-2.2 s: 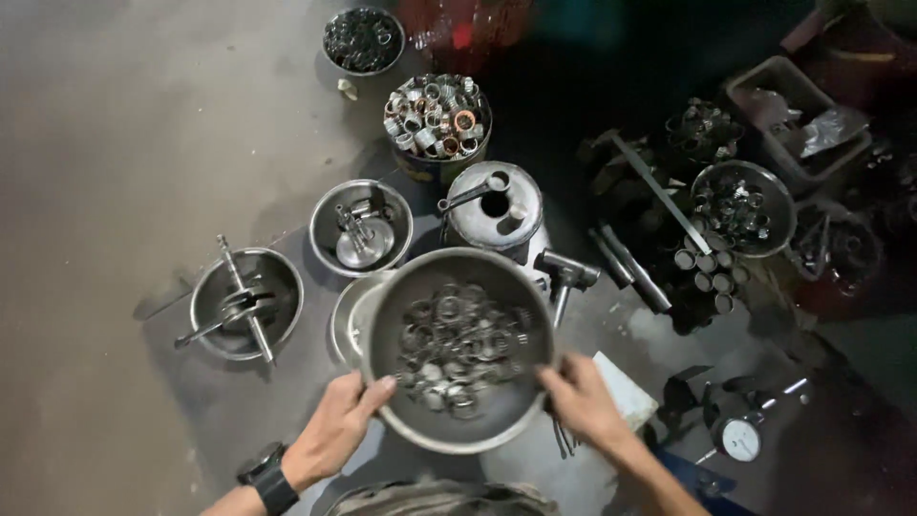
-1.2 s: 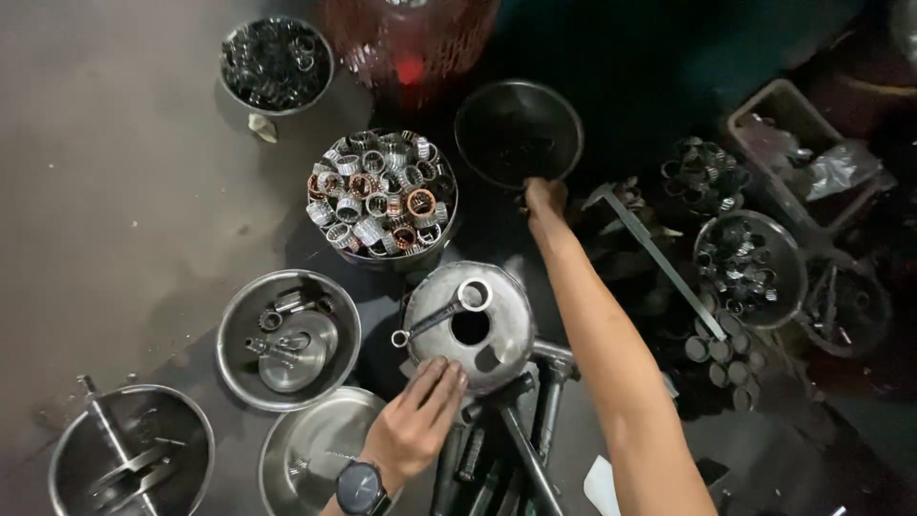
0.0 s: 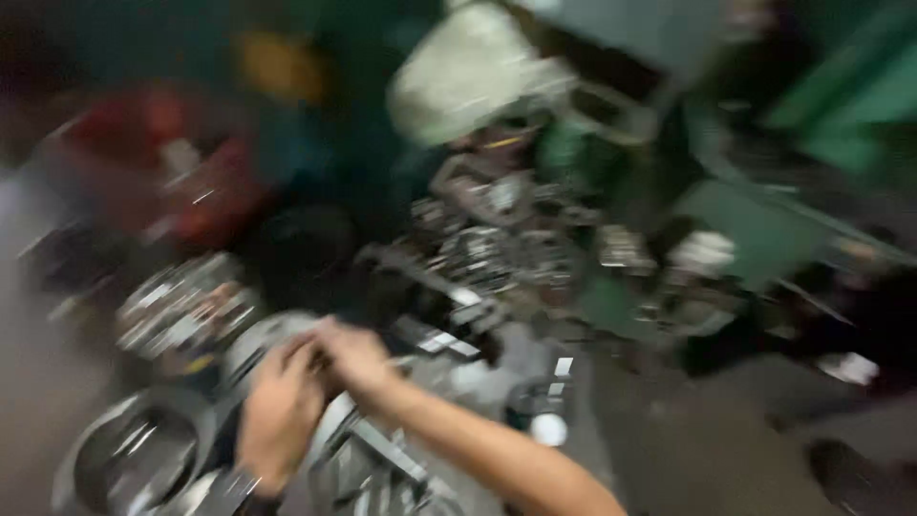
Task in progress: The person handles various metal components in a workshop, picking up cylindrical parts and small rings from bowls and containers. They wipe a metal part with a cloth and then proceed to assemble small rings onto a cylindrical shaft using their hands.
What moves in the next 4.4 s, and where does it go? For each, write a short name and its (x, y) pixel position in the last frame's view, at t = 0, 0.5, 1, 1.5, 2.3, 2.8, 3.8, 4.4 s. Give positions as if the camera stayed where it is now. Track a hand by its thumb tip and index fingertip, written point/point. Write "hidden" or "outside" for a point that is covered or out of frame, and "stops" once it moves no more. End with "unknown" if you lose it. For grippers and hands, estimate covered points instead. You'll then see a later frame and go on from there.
small needle bearing cage: hidden (285, 383) outside outside outside outside outside outside
left hand: (323, 375)/(319, 342) (283, 409)/(276, 397) outside outside outside outside outside outside
right hand: (330, 326)/(309, 338) (333, 355)/(315, 360) outside/(229, 505) outside outside outside outside outside

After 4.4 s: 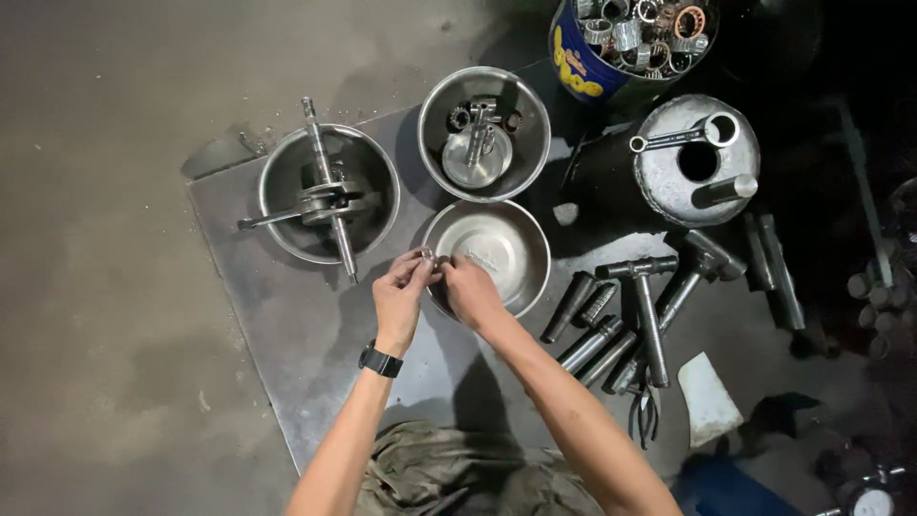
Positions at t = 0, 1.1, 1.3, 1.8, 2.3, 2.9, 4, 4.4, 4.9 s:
metal pliers: (645, 410) (645, 410) (645, 410) (645, 410) (645, 410) (645, 410) (633, 406) (641, 430) (496, 309)
small needle bearing cage: (428, 255) (430, 262) (435, 263) (437, 264) (434, 262) (459, 273) (457, 260) stops
left hand: (425, 265)/(432, 257) (428, 275)/(433, 262) (430, 277)/(437, 264) (434, 279)/(439, 265) (434, 274)/(437, 263) (465, 284)/(458, 266) (454, 271)/(458, 260) stops
right hand: (447, 280)/(443, 271) (449, 287)/(450, 272) (452, 285)/(452, 279) (464, 271)/(460, 264) (459, 267)/(460, 256) (482, 248)/(454, 267) (608, 416)/(656, 396) (632, 437)/(636, 437) (505, 323)/(500, 298)

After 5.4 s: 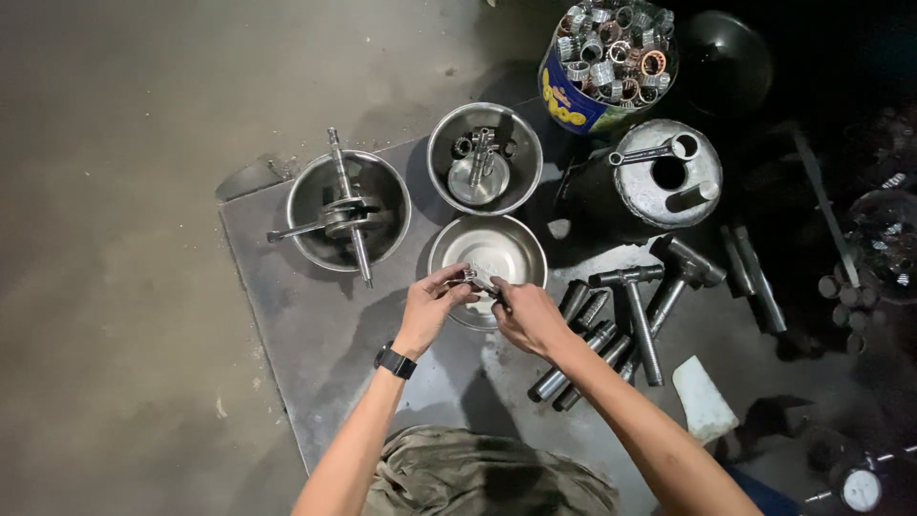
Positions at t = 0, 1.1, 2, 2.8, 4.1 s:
steel bowl of bearing cages: (721, 63) (721, 63) (721, 63) (721, 63) (804, 62)
metal pliers: (490, 291) (487, 291) (478, 363) (526, 368) hidden
small needle bearing cage: (470, 274) (466, 280) (448, 274) hidden hidden
left hand: (465, 288)/(467, 267) (459, 279)/(469, 275) (468, 280)/(459, 280) (587, 245)/(620, 231) (595, 248)/(618, 234)
right hand: (499, 307)/(490, 276) (498, 305)/(502, 304) (489, 382)/(487, 363) (763, 218)/(744, 221) (820, 141)/(803, 153)

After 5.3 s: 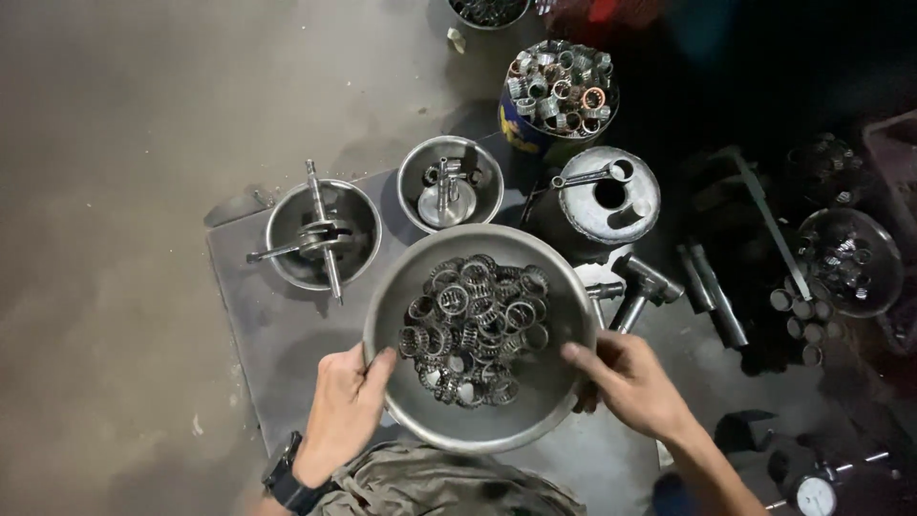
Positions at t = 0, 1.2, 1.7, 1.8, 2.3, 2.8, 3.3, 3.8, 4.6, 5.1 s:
steel bowl of bearing cages: (480, 338) (489, 361) (488, 358) (488, 357) (484, 357) (466, 328) (501, 314) (738, 190) (661, 113) (670, 103)
small needle bearing cage: hidden hidden (510, 325) (511, 322) (511, 323) (627, 283) (628, 360) hidden hidden hidden
left hand: (393, 352)/(381, 371) (406, 371)/(398, 380) (405, 369)/(398, 379) (405, 369)/(396, 382) (405, 368)/(398, 377) (393, 350)/(389, 374) (426, 327)/(421, 348) (550, 261)/(564, 242) (588, 252)/(602, 220) (587, 251)/(602, 217)
right hand: (575, 353)/(568, 354) (505, 306)/(504, 285) (534, 323)/(534, 312) (536, 318)/(539, 308) (537, 314)/(546, 311) (632, 282)/(636, 270) (636, 333)/(612, 343) (810, 258)/(793, 263) (658, 156)/(658, 161) (713, 126)/(706, 149)

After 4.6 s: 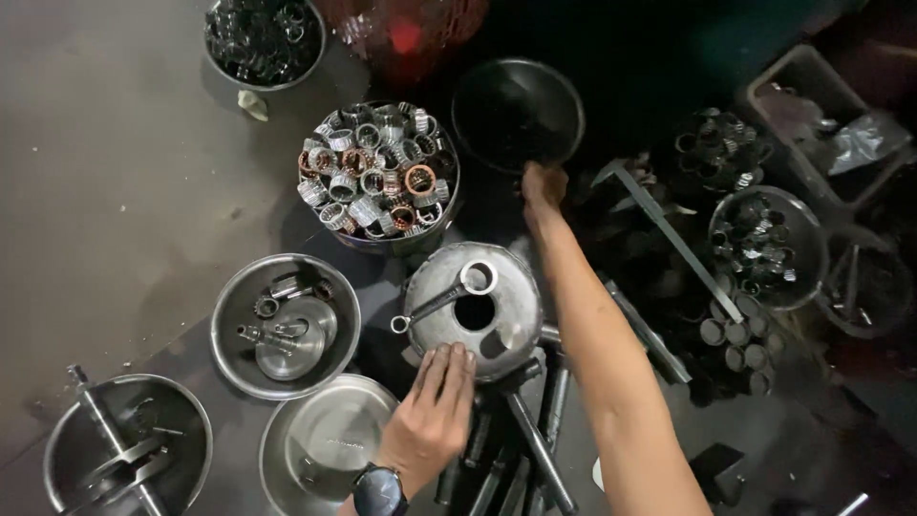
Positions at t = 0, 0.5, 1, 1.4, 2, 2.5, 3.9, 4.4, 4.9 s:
small needle bearing cage: hidden hidden (318, 479) outside outside outside (299, 478) (314, 474) (300, 468)
left hand: (459, 400)/(462, 353) (459, 394)/(461, 347) (327, 502)/(322, 478) outside outside outside (300, 499)/(304, 477) (316, 497)/(316, 478) (299, 482)/(304, 462)
right hand: (532, 164)/(535, 167) (570, 143)/(573, 166) (317, 500)/(295, 460) outside outside outside (333, 462)/(331, 449) (324, 475)/(326, 463) (345, 472)/(338, 461)

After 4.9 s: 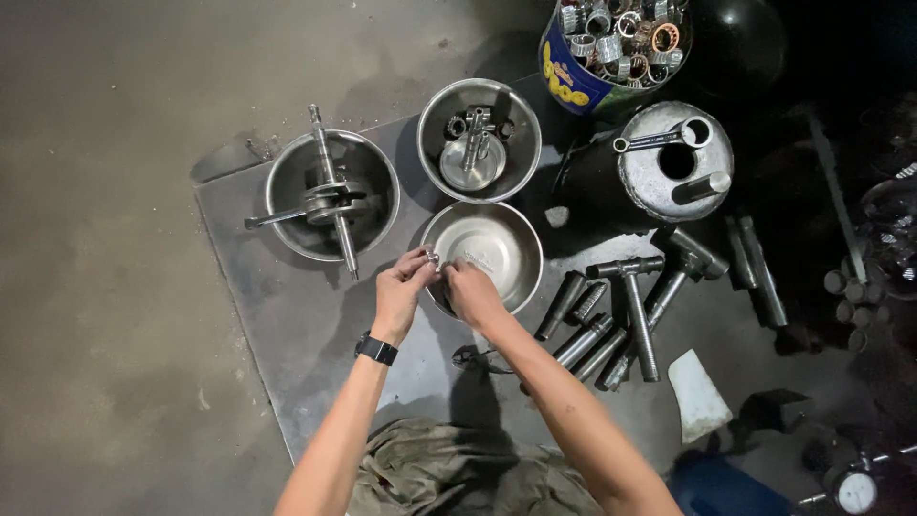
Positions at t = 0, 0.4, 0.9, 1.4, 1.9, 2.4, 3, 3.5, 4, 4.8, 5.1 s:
small needle bearing cage: (433, 258) (436, 255) (447, 259) (450, 260) (453, 260) (441, 256) (447, 258) (429, 254) (440, 256) (448, 260) (435, 250)
right hand: (452, 286)/(449, 277) (463, 260)/(463, 259) (456, 264)/(461, 271) (460, 263)/(461, 262) (456, 264)/(462, 258) (468, 257)/(463, 259) (460, 259)/(462, 264) (454, 282)/(455, 269) (454, 259)/(452, 255) (456, 262)/(458, 256) (466, 270)/(470, 268)

